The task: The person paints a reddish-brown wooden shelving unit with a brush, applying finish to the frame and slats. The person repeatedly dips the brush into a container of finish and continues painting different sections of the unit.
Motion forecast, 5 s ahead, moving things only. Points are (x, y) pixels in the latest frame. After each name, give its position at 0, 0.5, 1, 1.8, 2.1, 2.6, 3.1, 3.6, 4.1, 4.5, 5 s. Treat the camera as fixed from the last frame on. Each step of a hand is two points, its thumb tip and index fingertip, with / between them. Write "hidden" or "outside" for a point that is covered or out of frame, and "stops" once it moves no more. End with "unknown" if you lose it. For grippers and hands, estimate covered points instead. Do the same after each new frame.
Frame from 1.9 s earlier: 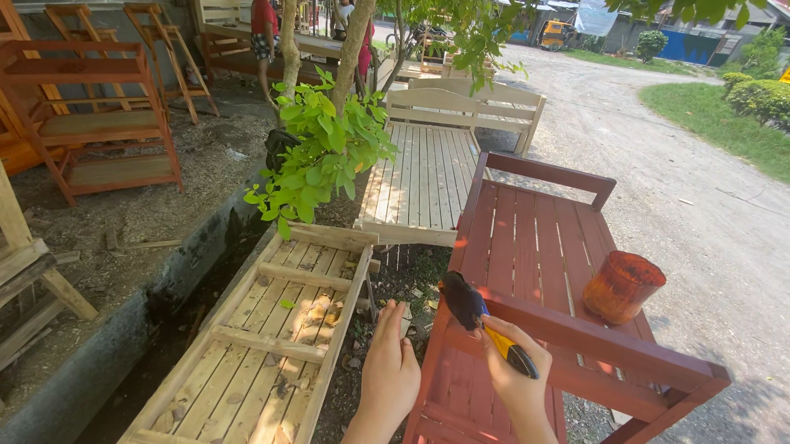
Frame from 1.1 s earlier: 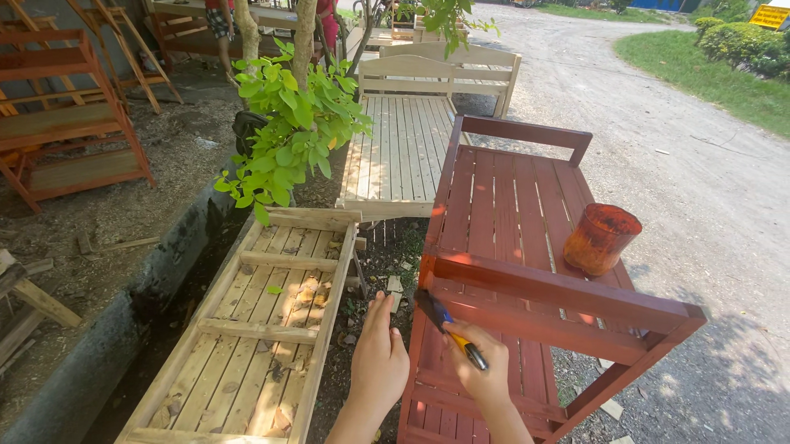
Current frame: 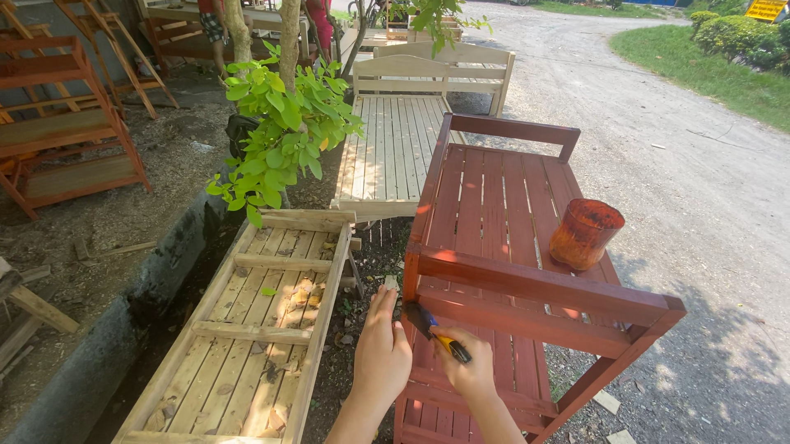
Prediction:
paintbrush with yellow and black handle: (436, 332) (466, 319) (459, 316) (462, 311) (457, 305) (459, 314) (447, 303) (423, 339) (446, 332) (467, 316) (505, 321)
left hand: (395, 325)/(390, 290) (387, 329)/(383, 296) (379, 331)/(373, 297) (383, 332)/(377, 298) (383, 330)/(378, 296) (382, 327)/(378, 292) (377, 326)/(371, 294) (378, 335)/(372, 303) (393, 337)/(388, 304) (399, 340)/(395, 306) (424, 344)/(420, 310)
right hand: (437, 344)/(435, 330) (471, 320)/(475, 314) (461, 314)/(463, 307) (463, 308)/(465, 302) (453, 301)/(457, 293) (455, 322)/(456, 308) (448, 314)/(444, 299) (427, 352)/(418, 337) (443, 344)/(441, 329) (465, 315)/(467, 307) (503, 315)/(504, 314)

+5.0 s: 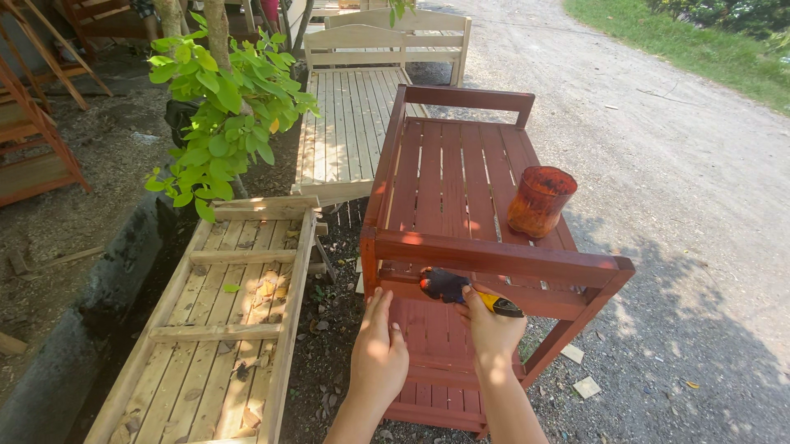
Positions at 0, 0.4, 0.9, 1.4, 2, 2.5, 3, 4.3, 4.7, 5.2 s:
paintbrush with yellow and black handle: (472, 294) (551, 314) (572, 340) (567, 337) (570, 342) (562, 333) (565, 331) (644, 370) (596, 361) (582, 401)
left hand: (393, 325)/(386, 292) (448, 330)/(442, 296) (493, 339)/(490, 306) (476, 343)/(471, 312) (490, 343)/(482, 310) (487, 344)/(478, 311) (485, 346)/(475, 312) (512, 351)/(501, 316) (525, 361)/(513, 323) (526, 354)/(512, 318)
right hand: (469, 289)/(470, 286) (553, 312)/(553, 313) (558, 339)/(581, 339) (547, 331)/(566, 323) (557, 333)/(570, 331) (550, 326)/(560, 318) (555, 322)/(563, 315) (644, 366)/(652, 350) (591, 363)/(598, 348) (575, 397)/(582, 384)

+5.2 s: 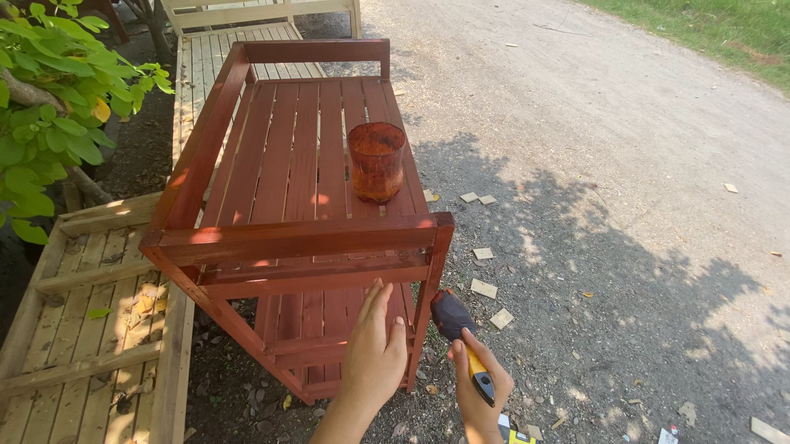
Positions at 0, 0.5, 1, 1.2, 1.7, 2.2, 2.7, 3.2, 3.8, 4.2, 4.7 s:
paintbrush with yellow and black handle: (464, 345) (469, 304) (463, 289) (487, 284) (488, 307) (447, 302) (507, 299) (477, 305) (464, 330) (450, 332) (479, 312)
left hand: (397, 319)/(385, 285) (392, 313)/(380, 278) (397, 306)/(385, 270) (397, 304)/(385, 269) (395, 310)/(381, 276) (380, 313)/(367, 278) (384, 311)/(371, 276) (386, 318)/(374, 286) (396, 323)/(382, 289) (392, 328)/(380, 292) (392, 334)/(382, 297)
right hand: (458, 343)/(465, 329) (462, 311)/(470, 280) (460, 299)/(471, 270) (482, 290)/(497, 264) (479, 310)/(496, 288) (445, 310)/(441, 281) (498, 307)/(506, 279) (472, 308)/(489, 286) (458, 336)/(473, 313) (445, 337)/(456, 314) (472, 318)/(489, 297)

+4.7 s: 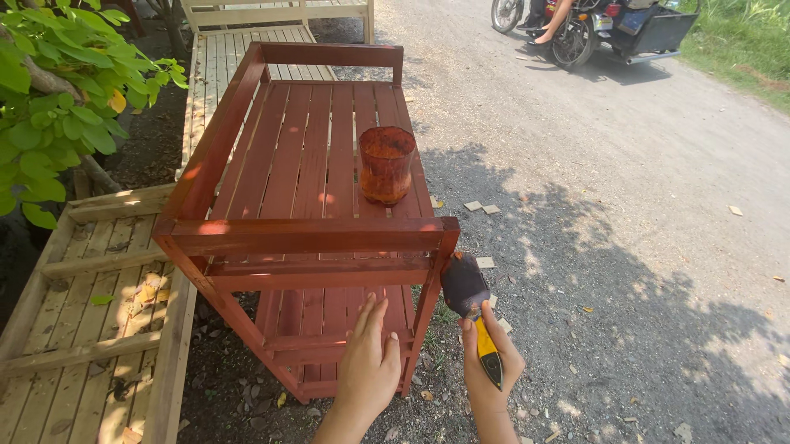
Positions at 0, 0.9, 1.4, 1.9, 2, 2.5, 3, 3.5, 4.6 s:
paintbrush with yellow and black handle: (478, 319) (392, 287) (464, 295) (440, 291) (437, 296) (384, 292) (275, 288) (408, 298) (284, 331)
left hand: (390, 336)/(382, 299) (329, 324)/(316, 289) (330, 314)/(317, 282) (327, 315)/(316, 282) (327, 314)/(316, 280) (301, 322)/(289, 291) (229, 343)/(212, 314) (261, 331)/(246, 302) (231, 338)/(215, 308)
right hand: (470, 324)/(488, 305) (385, 279)/(396, 270) (454, 284)/(466, 278) (436, 280)/(432, 286) (431, 287)/(431, 284) (376, 283)/(387, 277) (262, 284)/(275, 271) (397, 289)/(413, 278) (280, 342)/(274, 316)

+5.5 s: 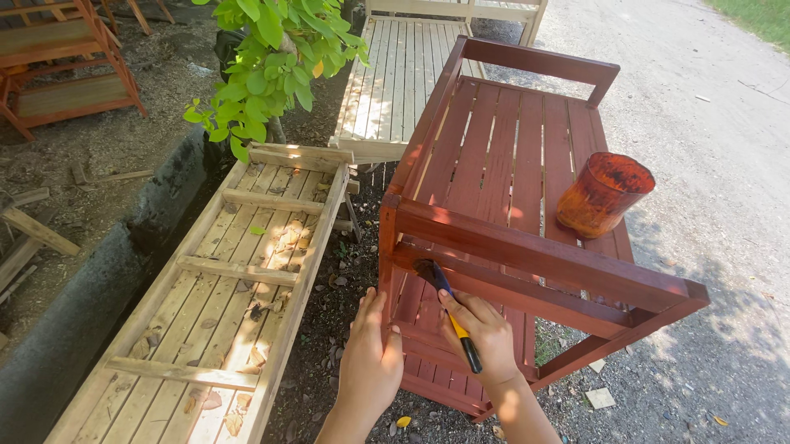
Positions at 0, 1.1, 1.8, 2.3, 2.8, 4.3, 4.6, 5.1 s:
paintbrush with yellow and black handle: (449, 311) (628, 387) (661, 231) (624, 153) (567, 185) (619, 372) (619, 382) (616, 367)
left hand: (393, 328)/(379, 293) (494, 358)/(475, 320) (497, 249)/(490, 217) (517, 196)/(513, 172) (523, 194)/(511, 181) (484, 324)/(478, 280) (501, 358)/(489, 315) (512, 388)/(499, 349)
right hand: (447, 313)/(443, 291) (613, 383)/(614, 364) (645, 234)/(642, 212) (615, 153)/(614, 159) (558, 190)/(573, 193) (607, 378)/(620, 349) (607, 385)/(615, 361) (603, 370)/(607, 349)

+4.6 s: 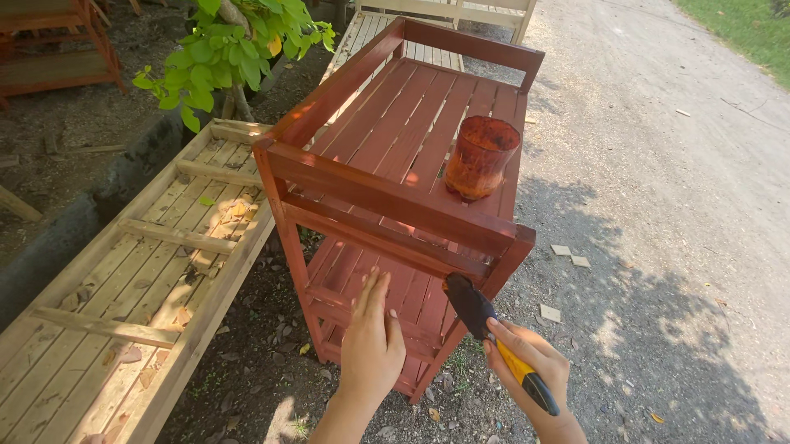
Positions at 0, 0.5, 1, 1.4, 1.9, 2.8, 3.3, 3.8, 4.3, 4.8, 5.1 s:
paintbrush with yellow and black handle: (497, 340) (498, 328) (488, 317) (517, 329) (512, 340) (506, 337) (446, 308) (520, 338) (426, 296) (327, 253) (318, 252)
left hand: (389, 313)/(383, 273) (400, 343)/(393, 307) (401, 339)/(394, 304) (412, 341)/(405, 305) (420, 341)/(414, 306) (411, 338)/(403, 303) (393, 336)/(385, 302) (411, 332)/(402, 297) (367, 326)/(359, 296) (304, 312)/(292, 282) (307, 307)/(294, 276)
right hand: (489, 345)/(494, 320) (489, 331)/(490, 309) (479, 321)/(482, 298) (506, 328)/(509, 308) (502, 343)/(501, 324) (495, 341)/(494, 319) (444, 311)/(435, 297) (511, 344)/(509, 324) (419, 295)/(417, 277) (321, 257)/(317, 238) (314, 257)/(308, 238)

